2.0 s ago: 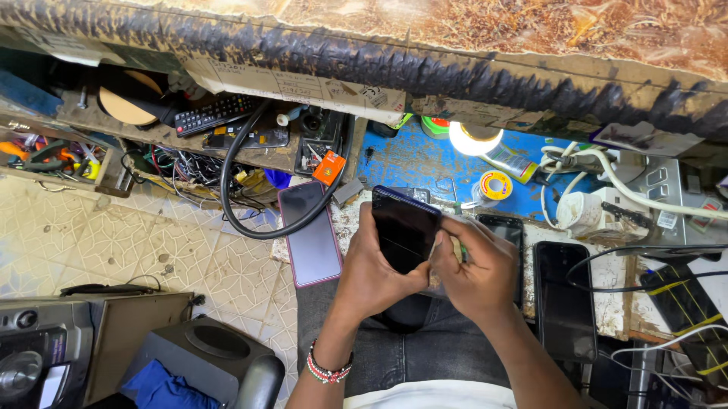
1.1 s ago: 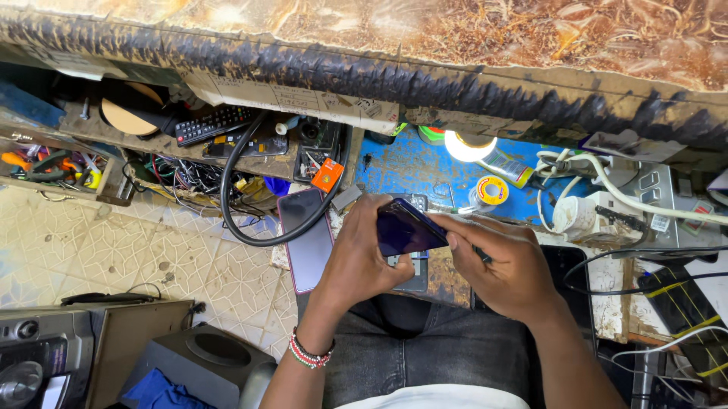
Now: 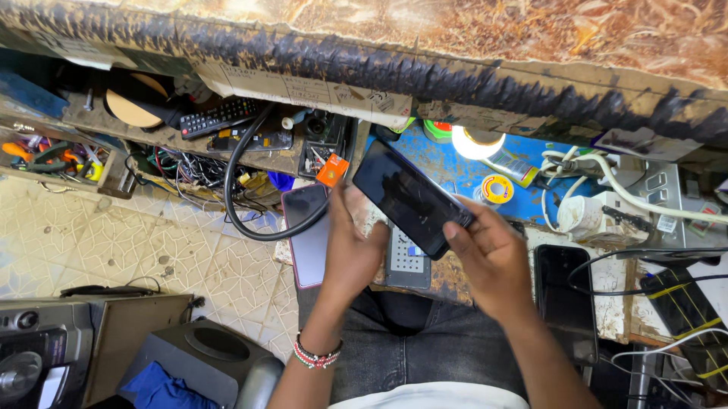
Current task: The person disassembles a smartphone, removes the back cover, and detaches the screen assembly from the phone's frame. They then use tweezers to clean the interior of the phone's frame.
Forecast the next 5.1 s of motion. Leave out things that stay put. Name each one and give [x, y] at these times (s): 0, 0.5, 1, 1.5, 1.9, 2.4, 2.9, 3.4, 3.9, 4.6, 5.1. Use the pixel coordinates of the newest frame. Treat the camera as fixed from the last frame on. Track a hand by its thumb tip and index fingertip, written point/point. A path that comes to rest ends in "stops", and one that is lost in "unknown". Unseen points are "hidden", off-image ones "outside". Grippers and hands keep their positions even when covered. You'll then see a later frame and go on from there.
smartphone body with battery and circuit board: [412, 198] [371, 237] [368, 241] [353, 243] [345, 260] [372, 287] [401, 308] [408, 310] stops
blue plastic phone frame: [414, 195] [374, 233] [388, 233] [420, 226] [412, 234] stops
left hand: [380, 224]/[344, 179] [361, 217]/[387, 205] [342, 221]/[406, 221] [313, 225]/[377, 213] [312, 243]/[366, 224] [336, 260]/[403, 246] [372, 274]/[419, 266] [381, 277]/[424, 273] [377, 287]/[411, 279] [406, 328]/[392, 285] [374, 282]/[410, 273]
right hand: [448, 231]/[452, 203] [387, 298]/[395, 274] [396, 304]/[399, 278] [462, 275]/[451, 257] [432, 284]/[431, 264] [435, 296]/[449, 262] [406, 300]/[403, 286] [414, 302]/[409, 289] [417, 310]/[406, 298] [416, 303]/[416, 304] [411, 311]/[413, 287]

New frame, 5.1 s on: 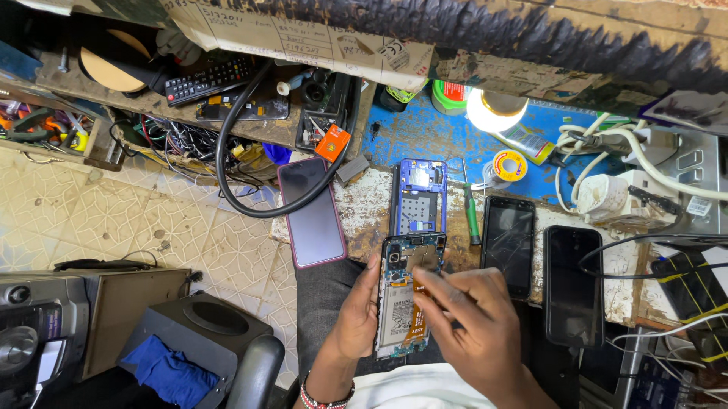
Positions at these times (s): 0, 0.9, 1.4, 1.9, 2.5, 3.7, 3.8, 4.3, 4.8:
smartphone body with battery and circuit board: [407, 295] [408, 296] [410, 293] [382, 272] [397, 251] [390, 254] [390, 255] [389, 260] [388, 261]
left hand: [376, 263]/[414, 254] [375, 264]/[419, 262] [392, 266]/[436, 299] [344, 237]/[411, 235] [397, 322]/[421, 241] [402, 324]/[408, 244] [401, 323]/[409, 243] [408, 320]/[413, 250] [404, 320]/[408, 250]
right hand: [417, 296]/[420, 271] [431, 284]/[428, 277] [433, 285]/[435, 283] [429, 328]/[432, 304] [437, 311]/[435, 288] [418, 309]/[412, 297] stops

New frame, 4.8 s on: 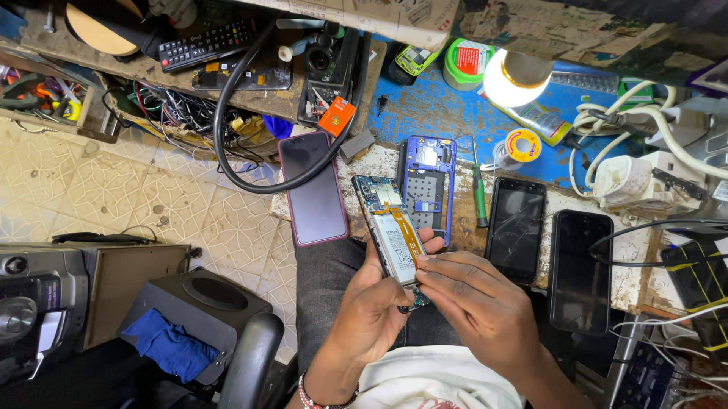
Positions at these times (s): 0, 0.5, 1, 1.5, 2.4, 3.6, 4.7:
smartphone body with battery and circuit board: [392, 241] [383, 232] [392, 230] [390, 230] [414, 250] [408, 253] [396, 279]
left hand: [408, 302]/[414, 230] [409, 308]/[399, 224] [404, 311]/[418, 220] [408, 305]/[421, 224] [367, 250]/[421, 238] [365, 251]/[407, 238] [339, 230]/[428, 220]
right hand: [425, 291]/[419, 274] [418, 285]/[414, 272] [444, 289]/[432, 272] [465, 294]/[456, 280] [420, 292]/[439, 262] [432, 293]/[442, 270] [426, 306]/[411, 274]

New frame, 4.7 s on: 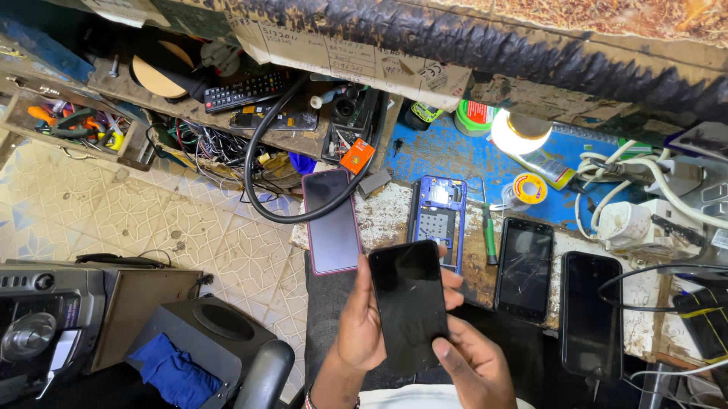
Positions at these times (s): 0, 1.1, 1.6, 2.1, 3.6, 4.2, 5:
smartphone body with battery and circuit board: [409, 309] [416, 360] [420, 353] [416, 366] [413, 384] [410, 369] [407, 381]
black phone screen panel: [409, 309] [414, 364] [420, 356] [413, 375] [414, 391] [410, 374] [409, 388]
left hand: [359, 258]/[441, 253] [389, 316]/[409, 307] unknown
right hand: [438, 337]/[423, 306] [434, 348]/[429, 334] [416, 351]/[417, 333] [412, 377]/[431, 362] [415, 403]/[433, 391] [414, 383]/[429, 375] [413, 396]/[433, 386]

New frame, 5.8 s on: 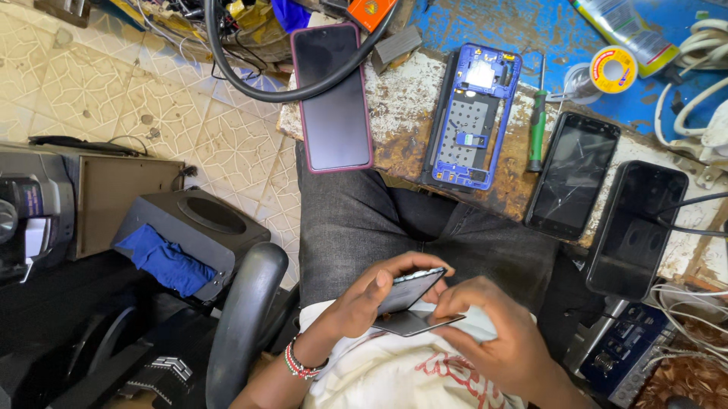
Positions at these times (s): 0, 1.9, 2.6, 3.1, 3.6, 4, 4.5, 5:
smartphone body with battery and circuit board: [407, 291] [448, 285] [496, 383] [448, 284] [401, 231] [399, 233] [423, 239] [426, 224]
black phone screen panel: [416, 323] [494, 342] [490, 348] [487, 352] [433, 239] [436, 235] [424, 237] [433, 221]
left hand: [382, 276]/[444, 269] [411, 266]/[479, 259] [428, 385]/[541, 320] [397, 260]/[498, 255] [382, 185]/[446, 203] [380, 177]/[456, 204] [378, 182]/[455, 201] [420, 185]/[407, 167]
right hand: [434, 329]/[446, 314] [445, 336]/[439, 336] unknown

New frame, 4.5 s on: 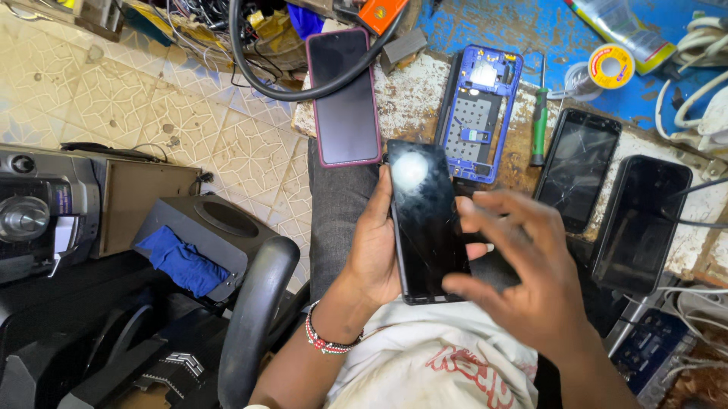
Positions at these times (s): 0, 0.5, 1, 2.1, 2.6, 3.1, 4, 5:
smartphone body with battery and circuit board: [427, 224] [429, 206] [444, 206] [418, 210] [417, 220] [422, 222] [423, 218] [413, 208]
black phone screen panel: [428, 223] [435, 204] [451, 188] hidden hidden hidden hidden hidden
left hand: [384, 171]/[456, 188] [422, 168]/[411, 156] [469, 179]/[405, 147] [363, 152]/[447, 128] [369, 157]/[456, 149] [414, 167]/[469, 158] [427, 220]/[478, 176] [411, 250]/[436, 182]
right hand: [451, 274]/[466, 210] [481, 292]/[478, 247] [510, 276]/[491, 234] [485, 285]/[466, 253] [437, 291]/[436, 277] [436, 296]/[442, 274] [457, 286]/[445, 265] [576, 101]/[575, 102]

